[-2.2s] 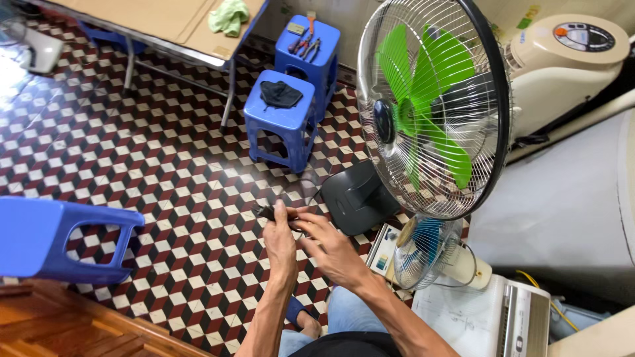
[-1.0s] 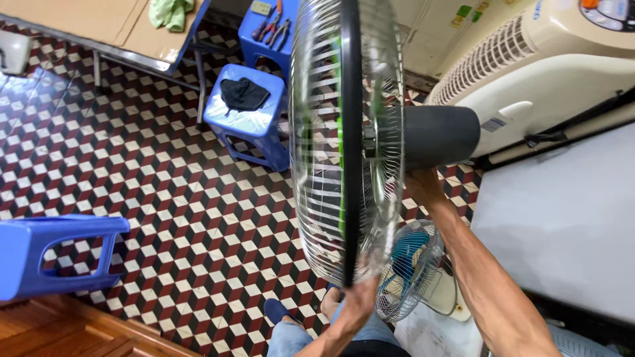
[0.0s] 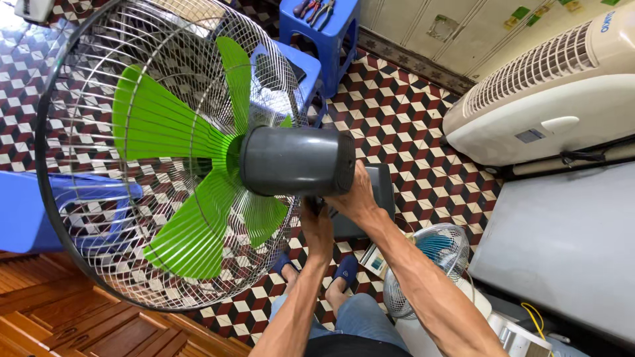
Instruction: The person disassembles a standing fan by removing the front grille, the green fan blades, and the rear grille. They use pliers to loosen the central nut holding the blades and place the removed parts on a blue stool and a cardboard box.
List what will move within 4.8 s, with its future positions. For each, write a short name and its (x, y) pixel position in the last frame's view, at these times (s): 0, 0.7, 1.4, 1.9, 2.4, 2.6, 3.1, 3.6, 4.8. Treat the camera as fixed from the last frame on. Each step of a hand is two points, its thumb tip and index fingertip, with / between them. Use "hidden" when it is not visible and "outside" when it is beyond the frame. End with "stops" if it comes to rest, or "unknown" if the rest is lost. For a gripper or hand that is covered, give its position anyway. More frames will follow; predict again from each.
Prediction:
black standing fan with green blades: (253, 164) (265, 136) (197, 157) (75, 105) outside hidden outside outside outside
black power cord with plug: (314, 206) (289, 188) (264, 170) (187, 147) outside outside outside outside outside
left hand: (329, 203)/(320, 188) (335, 173)/(334, 164) (275, 161)/(265, 154) (178, 131)/(173, 127) outside outside outside outside outside
right hand: (319, 190)/(326, 168) (385, 180)/(389, 165) (348, 201)/(323, 199) (326, 177)/(312, 168) (257, 110)/(274, 101) (214, 10)/outside outside outside outside

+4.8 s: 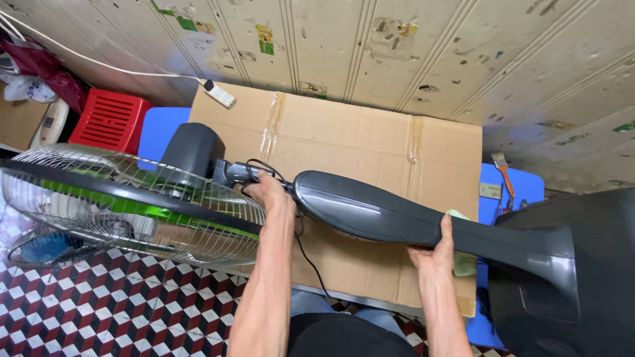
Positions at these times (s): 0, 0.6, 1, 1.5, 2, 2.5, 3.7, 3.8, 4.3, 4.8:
black standing fan with green blades: (198, 178) (196, 164) (235, 163) (255, 162) (269, 160) (275, 151) (255, 143) (260, 146) (212, 143) (212, 143)
black power cord with plug: (298, 228) (263, 165) (302, 220) (303, 212) (304, 212) (306, 202) (310, 193) (314, 195) (298, 236) (292, 216)
left hand: (262, 171)/(253, 182) (271, 168)/(267, 179) (269, 179)/(270, 186) (278, 174)/(284, 181) (279, 175)/(281, 181) (277, 163)/(287, 172) (284, 145)/(299, 165) (289, 146)/(301, 163) (309, 200)/(308, 211) (252, 259)/(260, 259)
right hand: (448, 215)/(435, 216) (437, 202)/(427, 209) (422, 189)/(420, 199) (416, 188)/(416, 203) (439, 190)/(425, 193) (439, 182)/(428, 186) (432, 168)/(419, 177) (423, 180)/(425, 192) (324, 246)/(335, 228) (306, 181)/(322, 162)

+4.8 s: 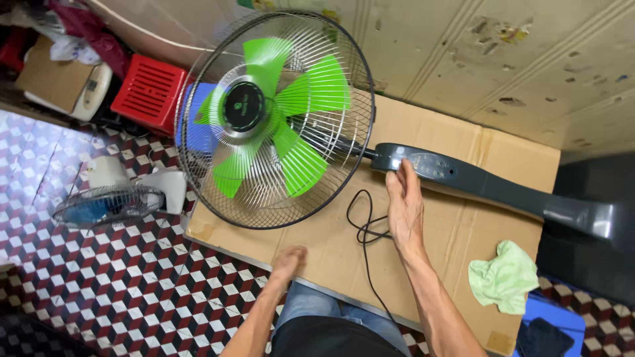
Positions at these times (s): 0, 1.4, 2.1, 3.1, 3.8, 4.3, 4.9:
black standing fan with green blades: (303, 129) (289, 92) (308, 107) (276, 102) (297, 108) (294, 105) (300, 104)
left hand: (301, 250)/(307, 250) (169, 113)/(193, 124) (203, 119)/(225, 131) (216, 119)/(229, 124) (203, 112)/(215, 114) (203, 92)/(213, 98) (200, 85)/(215, 95)
right hand: (392, 178)/(406, 161) (403, 119)/(395, 121) (428, 122)/(426, 123) (288, 148)/(316, 143) (329, 219)/(334, 211) (336, 222)/(332, 214) (368, 227)/(362, 223)

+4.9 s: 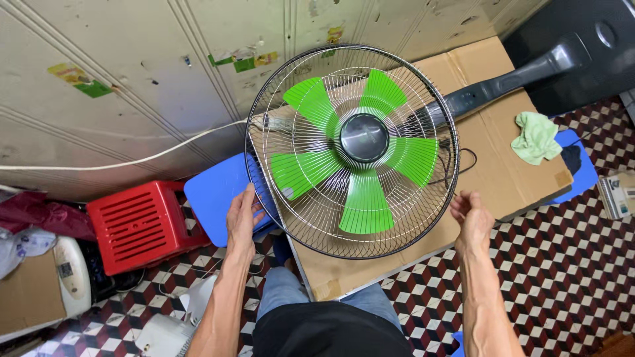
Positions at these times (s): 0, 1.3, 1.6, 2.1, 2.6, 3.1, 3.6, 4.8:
black standing fan with green blades: (377, 139) (361, 156) (360, 159) (355, 160) (360, 161) (368, 165) (361, 172) (362, 179)
left hand: (249, 188)/(256, 189) (416, 68)/(402, 69) (408, 69)/(388, 83) (410, 70)/(386, 78) (410, 67)/(383, 71) (372, 62)/(356, 73) (358, 56)/(340, 69) (295, 69)/(286, 84)
right hand: (474, 194)/(459, 196) (418, 93)/(415, 115) (422, 89)/(422, 113) (444, 136)/(440, 151) (451, 171)/(445, 197) (464, 200)/(448, 216) (447, 225)/(431, 238) (423, 256)/(414, 256)

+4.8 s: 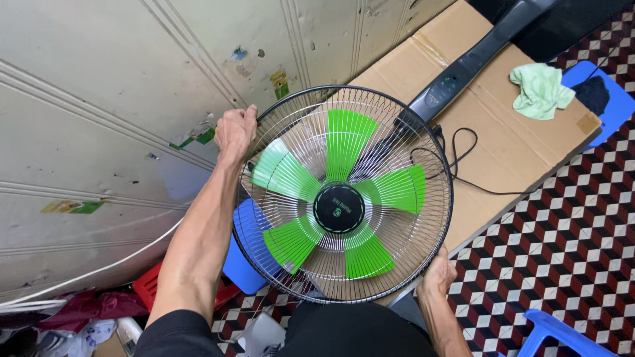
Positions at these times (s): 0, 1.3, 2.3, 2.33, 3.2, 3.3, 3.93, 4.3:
black standing fan with green blades: (352, 188) (356, 188) (355, 186) (356, 187) (353, 170) (358, 174) (375, 184) (379, 194)
left hand: (250, 105)/(248, 120) (218, 215)/(238, 235) (342, 302)/(338, 297) (342, 300)/(338, 296) (289, 286)/(298, 282) (252, 266)/(261, 262) (236, 171)/(244, 187) (250, 150)/(255, 171)
right hand: (442, 246)/(432, 248) (435, 264)/(413, 269) (412, 277)/(398, 271) (412, 277)/(399, 271) (422, 258)/(408, 255) (445, 241)/(426, 239) (478, 199)/(460, 212) (491, 205)/(475, 209)

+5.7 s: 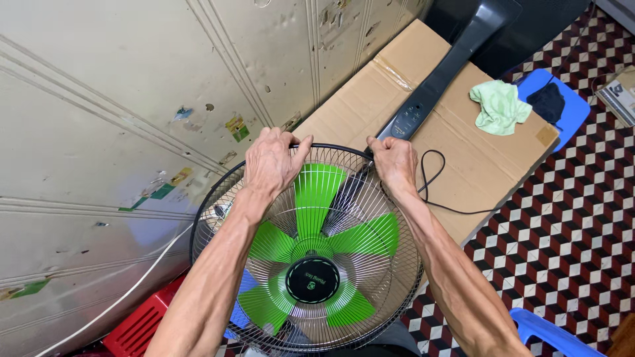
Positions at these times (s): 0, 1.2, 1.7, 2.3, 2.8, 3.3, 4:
black standing fan with green blades: (319, 238) (307, 257) (309, 256) (327, 259) (330, 260) (324, 263) (304, 254)
left hand: (311, 142)/(294, 146) (250, 330)/(236, 318) (227, 350)/(216, 333) (350, 222)/(321, 189) (362, 176)/(335, 173) (358, 172)/(338, 171) outside
right hand: (372, 137)/(382, 161) (196, 319)/(205, 302) (243, 255)/(246, 254) (379, 159)/(375, 170) (384, 154)/(381, 173) (401, 180)/(396, 192) (368, 174)/(354, 190)

